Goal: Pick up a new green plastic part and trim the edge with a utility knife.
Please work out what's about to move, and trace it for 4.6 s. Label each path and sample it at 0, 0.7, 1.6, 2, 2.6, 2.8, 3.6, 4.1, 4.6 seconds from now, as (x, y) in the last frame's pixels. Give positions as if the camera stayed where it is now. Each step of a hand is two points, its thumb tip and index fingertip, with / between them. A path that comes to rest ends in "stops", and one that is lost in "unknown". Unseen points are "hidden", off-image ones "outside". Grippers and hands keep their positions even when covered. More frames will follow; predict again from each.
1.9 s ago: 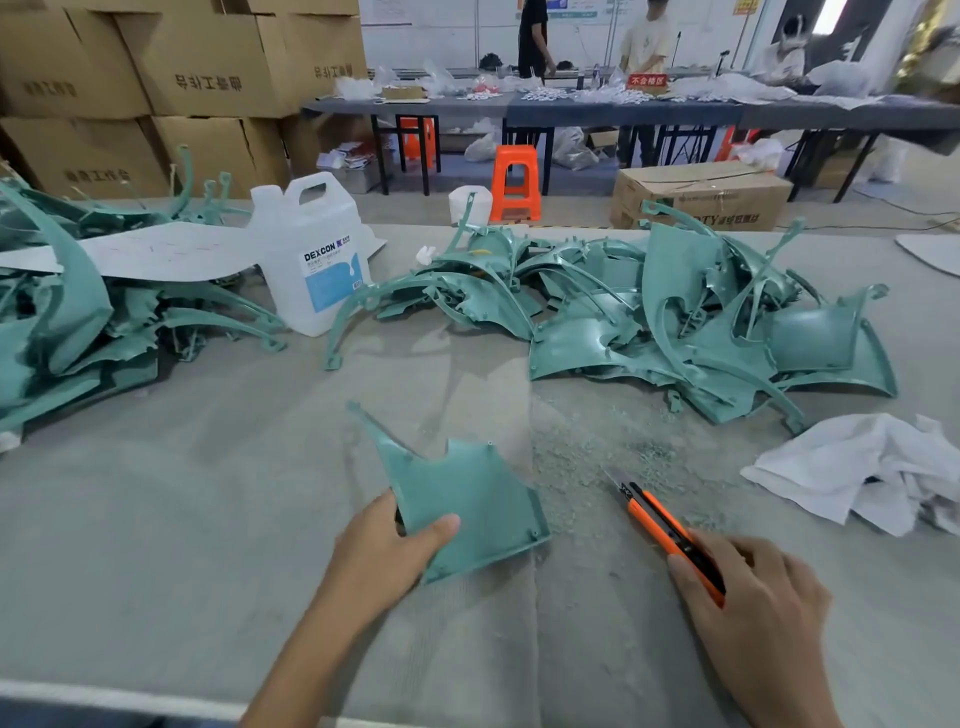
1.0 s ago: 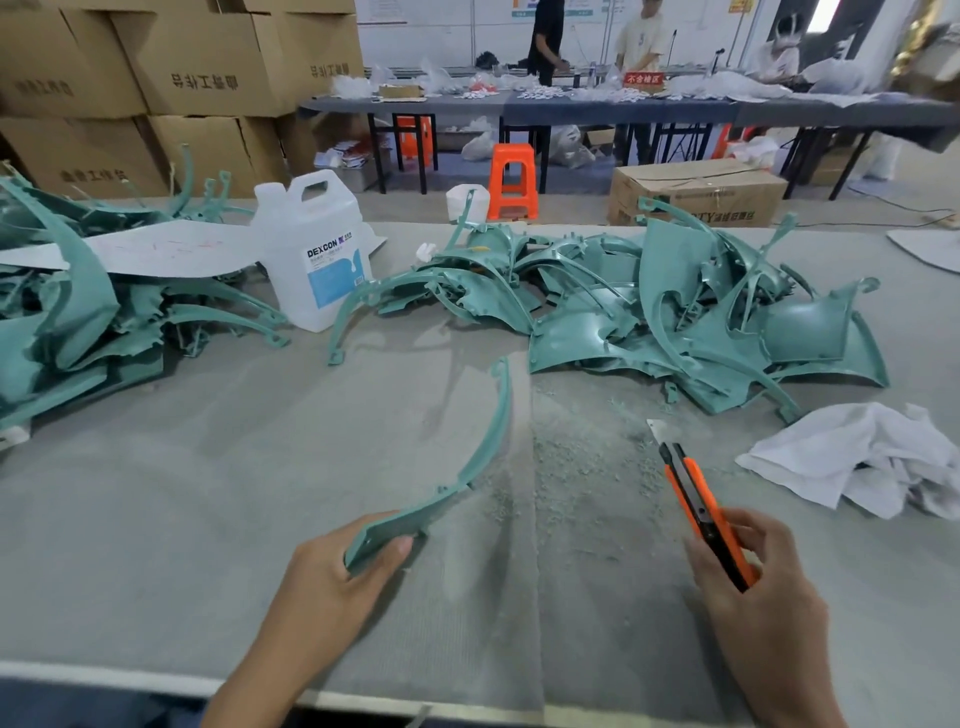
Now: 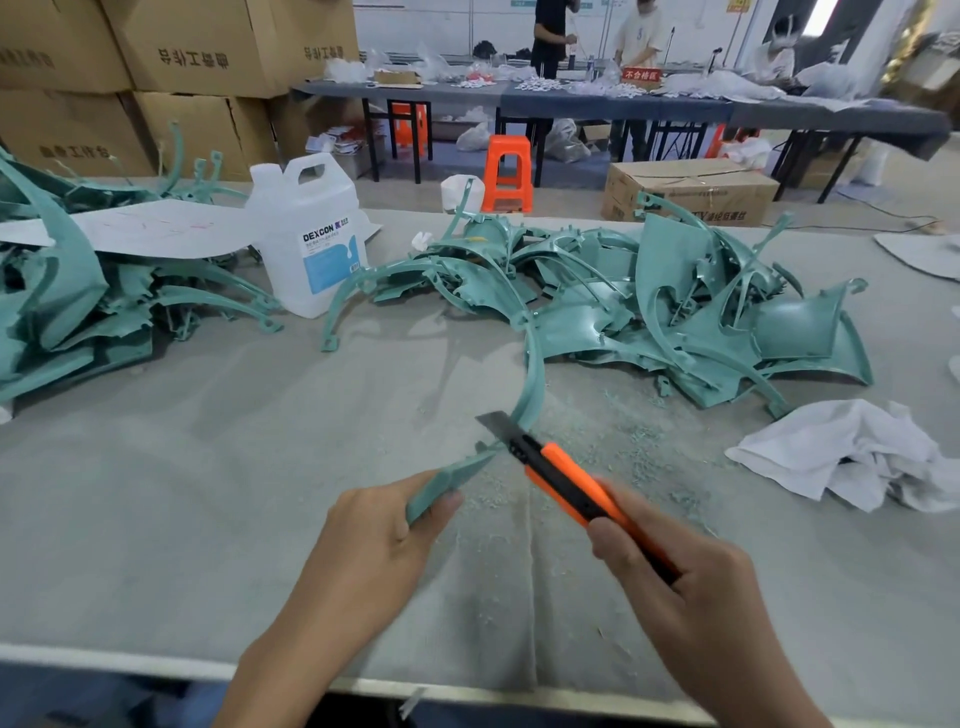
green plastic part: (454, 474) (383, 464) (345, 524) (402, 483) (469, 530) (473, 535) (508, 538) stops
orange utility knife: (581, 492) (640, 369) (626, 366) (645, 366) (653, 344) (615, 389) (568, 540) (575, 530) (581, 519)
left hand: (459, 489)/(466, 507) (369, 501)/(376, 438) (320, 651)/(330, 493) (390, 490)/(346, 409) (328, 493)/(425, 611) (403, 513)/(378, 503) (525, 559)/(481, 520) (529, 561)/(484, 496) (537, 549)/(466, 460)
right hand: (588, 539)/(584, 480) (658, 392)/(645, 389) (639, 379)/(624, 380) (624, 382)/(618, 405) (617, 396)/(642, 394) (591, 430)/(611, 433) (580, 567)/(580, 511) (579, 565)/(574, 507) (595, 552)/(588, 493)

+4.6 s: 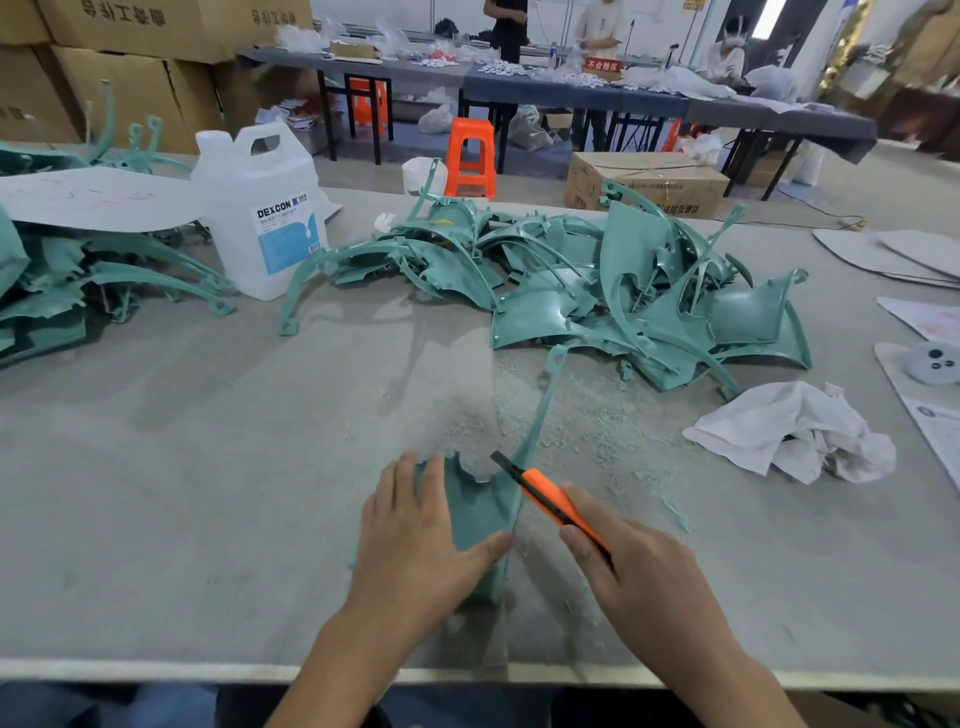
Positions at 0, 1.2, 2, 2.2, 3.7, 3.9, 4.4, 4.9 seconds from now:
green plastic part: (473, 518) (475, 522) (324, 510) (270, 516) (249, 431) (246, 433) (287, 439) (405, 426)
orange utility knife: (552, 498) (548, 468) (577, 438) (574, 440) (510, 466) (511, 466) (551, 437) (535, 443)
left hand: (509, 530)/(436, 445) (518, 534)/(450, 437) (375, 509)/(334, 423) (431, 422)/(424, 411) (413, 448)/(424, 444) (413, 448)/(424, 444) (498, 459)/(469, 459) (392, 434)/(384, 423)
right hand: (565, 530)/(558, 473) (574, 486)/(557, 448) (581, 459)/(576, 437) (580, 465)/(574, 450) (521, 483)/(519, 455) (522, 479)/(513, 451) (555, 454)/(558, 433) (527, 465)/(536, 436)

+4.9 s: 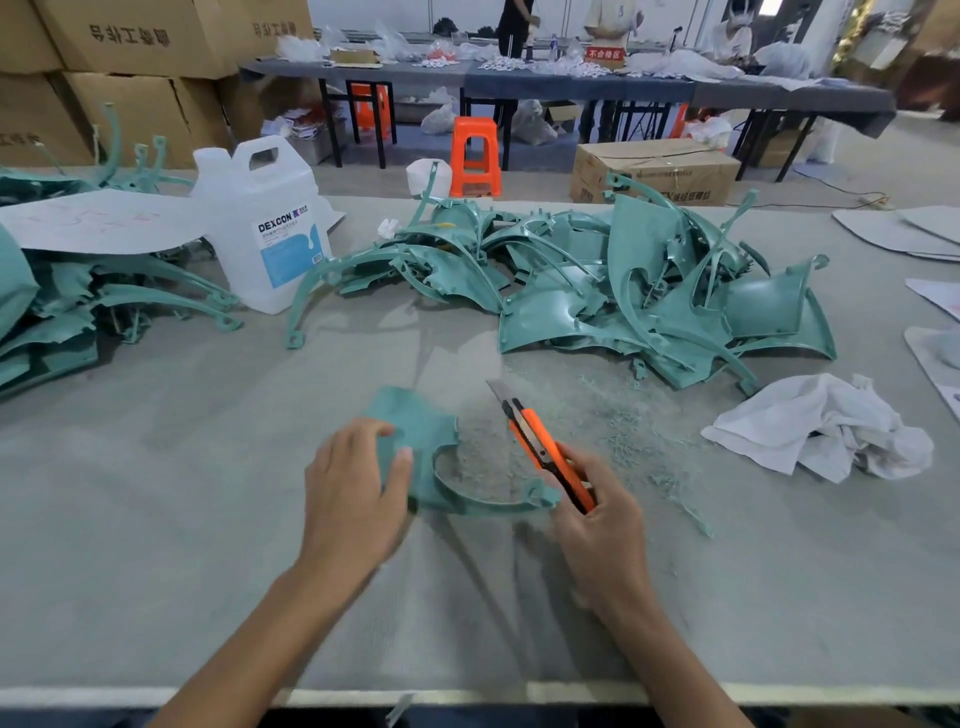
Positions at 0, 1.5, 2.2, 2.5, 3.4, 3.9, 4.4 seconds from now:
green plastic part: (413, 438) (418, 443) (425, 445) (451, 438) (457, 445) stops
orange utility knife: (546, 452) (505, 468) (533, 459) (540, 472) (561, 494) (557, 496) (570, 474)
left hand: (399, 447)/(391, 435) (391, 454)/(381, 422) (389, 452)/(391, 417) (468, 466)/(424, 409) (461, 486)/(425, 405) (463, 488)/(425, 409) (473, 491)/(468, 424)
right hand: (539, 475)/(547, 444) (519, 505)/(520, 461) (535, 478)/(543, 448) (542, 496)/(547, 482) (563, 515)/(571, 508) (565, 520)/(570, 509) (594, 504)/(588, 501)

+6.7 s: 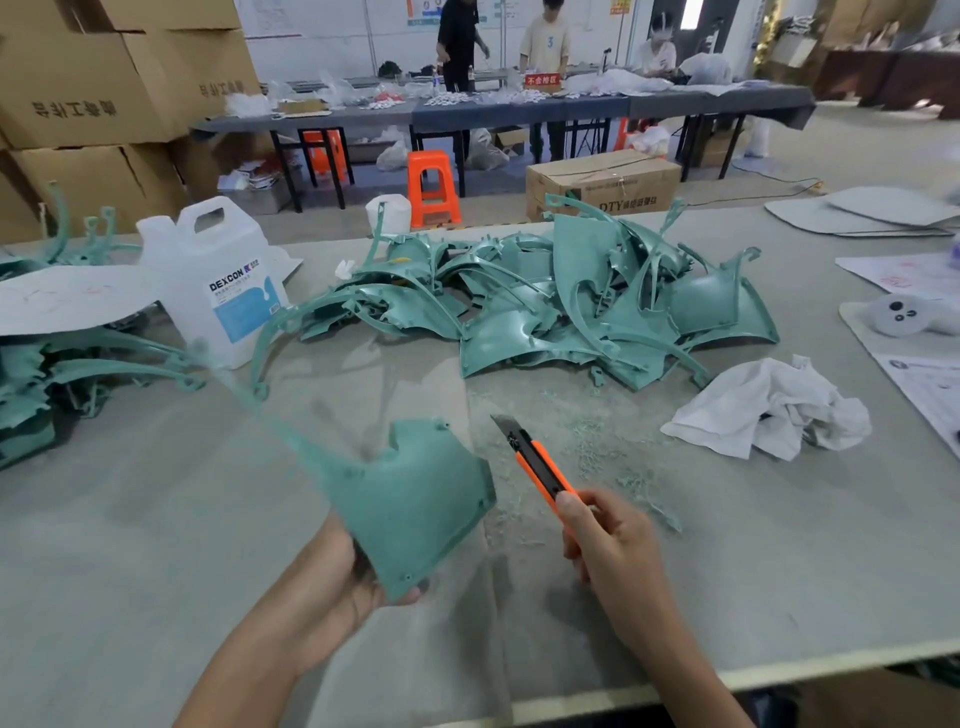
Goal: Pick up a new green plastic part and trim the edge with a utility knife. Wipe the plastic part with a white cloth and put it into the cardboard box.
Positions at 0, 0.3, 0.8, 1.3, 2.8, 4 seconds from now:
green plastic part: (413, 503) (429, 494) (450, 428) (446, 442) (492, 440) (384, 499)
orange utility knife: (542, 471) (547, 466) (562, 464) (532, 479) (539, 470) (628, 513)
left hand: (360, 487)/(416, 499) (371, 509)/(360, 488) (427, 424)/(409, 430) (425, 436)/(420, 426) (432, 433)/(482, 405) (268, 496)/(321, 480)
right hand: (562, 496)/(555, 515) (566, 495)/(555, 510) (579, 489)/(564, 495) (552, 503)/(533, 474) (569, 498)/(559, 465) (748, 434)/(787, 429)

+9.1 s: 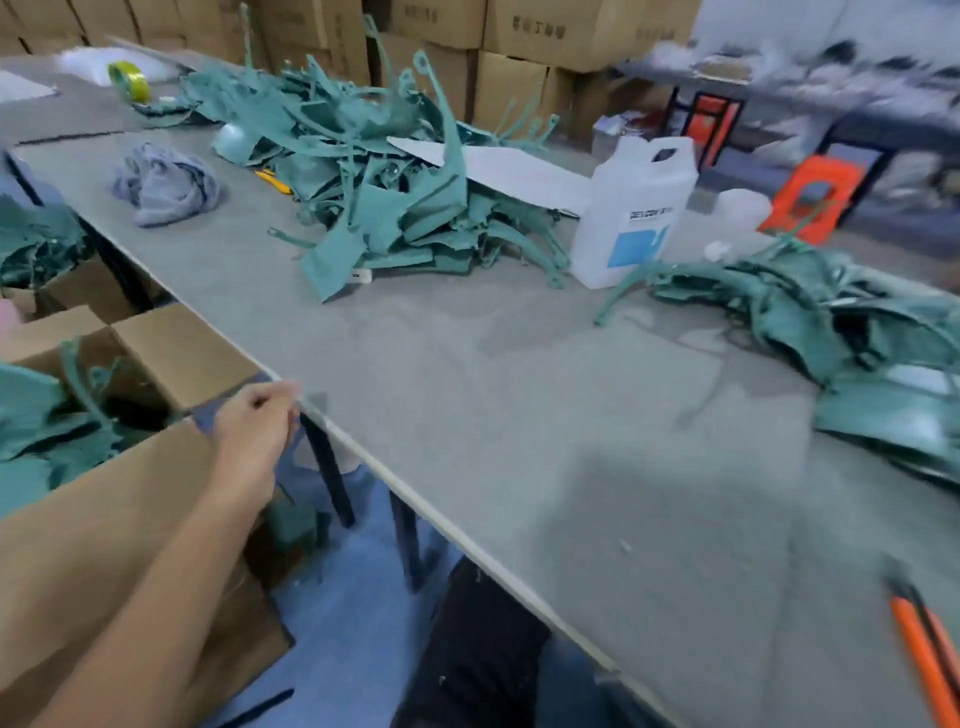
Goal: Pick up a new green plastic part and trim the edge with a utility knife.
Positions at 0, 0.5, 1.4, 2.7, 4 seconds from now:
orange utility knife: (927, 653) (938, 661) outside outside (956, 639)
green plastic part: (885, 413) (885, 413) (772, 430) (753, 552) (760, 568)

